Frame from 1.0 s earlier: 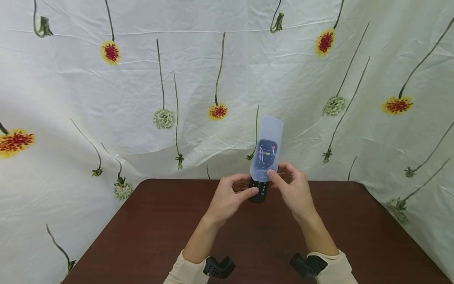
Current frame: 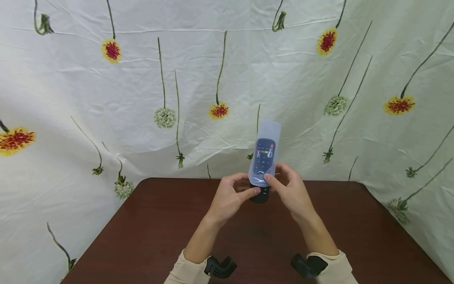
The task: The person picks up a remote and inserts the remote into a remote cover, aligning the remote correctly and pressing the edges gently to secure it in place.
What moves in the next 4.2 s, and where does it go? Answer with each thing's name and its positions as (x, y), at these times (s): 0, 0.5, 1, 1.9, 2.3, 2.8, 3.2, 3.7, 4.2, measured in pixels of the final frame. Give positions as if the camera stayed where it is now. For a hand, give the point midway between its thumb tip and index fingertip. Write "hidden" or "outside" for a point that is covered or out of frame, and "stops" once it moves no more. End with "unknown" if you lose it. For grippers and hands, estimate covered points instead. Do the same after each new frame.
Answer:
black remote control: (262, 170) (264, 171) (252, 180) (249, 174) (251, 170) (250, 170) (250, 171) (262, 164) (265, 162)
translucent silicone remote cover: (265, 154) (267, 154) (250, 164) (248, 158) (251, 157) (250, 159) (248, 159) (263, 153) (266, 150)
left hand: (251, 184) (250, 180) (240, 172) (237, 167) (241, 169) (241, 173) (241, 173) (250, 182) (252, 186)
right hand: (256, 170) (256, 171) (246, 179) (238, 187) (240, 185) (240, 184) (248, 173) (258, 168) (262, 162)

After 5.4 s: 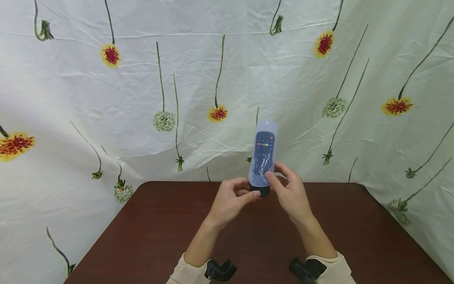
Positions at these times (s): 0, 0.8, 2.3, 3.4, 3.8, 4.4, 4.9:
black remote control: (262, 163) (262, 163) (265, 164) (252, 173) (250, 174) (248, 174) (244, 173)
translucent silicone remote cover: (264, 154) (264, 154) (266, 154) (250, 164) (248, 166) (247, 167) (244, 165)
left hand: (251, 188) (251, 188) (252, 188) (237, 171) (236, 172) (235, 171) (232, 169)
right hand: (257, 166) (257, 167) (257, 167) (247, 174) (245, 176) (244, 176) (235, 188)

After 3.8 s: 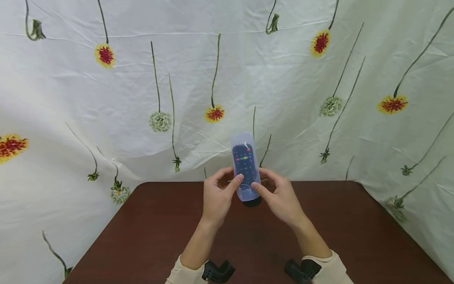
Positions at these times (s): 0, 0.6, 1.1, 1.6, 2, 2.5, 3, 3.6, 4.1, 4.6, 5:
right hand: (242, 176) (241, 176) (233, 188) (233, 196) (233, 195) (233, 195) (234, 194) stops

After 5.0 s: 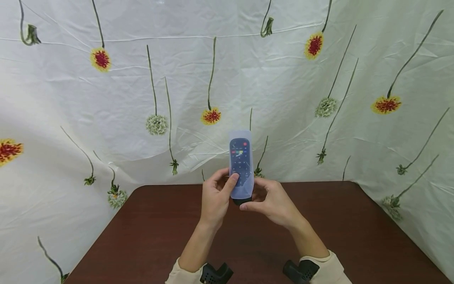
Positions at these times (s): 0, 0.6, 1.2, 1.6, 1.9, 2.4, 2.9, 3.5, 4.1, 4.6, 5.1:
black remote control: (241, 171) (241, 170) (242, 169) (241, 170) (248, 176) (257, 174) (267, 168) (268, 167) (265, 168) (263, 167) (261, 168)
translucent silicone remote cover: (241, 165) (242, 165) (242, 165) (241, 166) (249, 171) (257, 168) (268, 163) (269, 162) (266, 164) (264, 164) (262, 165)
left hand: (229, 172) (230, 172) (231, 173) (230, 174) (236, 178) (238, 177) (251, 189) (259, 196) (255, 196) stops
right hand: (231, 192) (231, 192) (230, 191) (230, 191) (240, 175) (247, 173) (258, 168) (259, 167) (255, 169) (252, 169) (251, 170)

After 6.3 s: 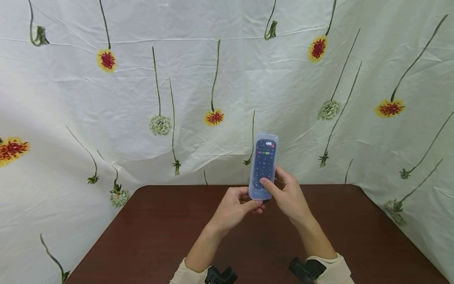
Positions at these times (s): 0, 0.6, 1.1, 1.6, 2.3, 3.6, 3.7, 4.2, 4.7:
black remote control: (263, 169) (268, 167) (258, 175) (247, 183) (241, 181) (238, 174) stops
translucent silicone remote cover: (263, 166) (268, 165) (258, 174) (247, 183) (241, 180) (238, 175) stops
left hand: (254, 199) (254, 197) (238, 180) (234, 178) (228, 174) stops
right hand: (252, 173) (255, 171) (248, 177) (238, 185) (236, 193) (233, 202) stops

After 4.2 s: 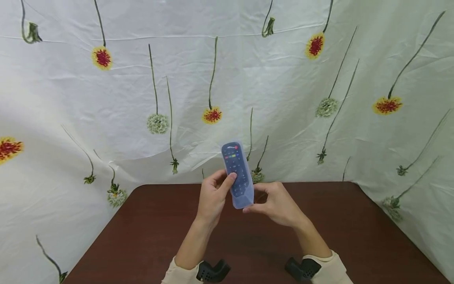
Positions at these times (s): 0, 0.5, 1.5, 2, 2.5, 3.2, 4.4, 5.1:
black remote control: (238, 174) (236, 173) (239, 175) (242, 172) (243, 173) (242, 175) (250, 185) (252, 180)
translucent silicone remote cover: (238, 175) (237, 174) (239, 177) (243, 174) (243, 175) (242, 177) (250, 181) (252, 183)
left hand: (229, 172) (227, 172) (228, 173) (218, 168) (228, 177) (228, 177) (233, 182) (239, 184)
right hand: (234, 201) (232, 201) (235, 191) (240, 186) (241, 186) (241, 183) (242, 187) (246, 183)

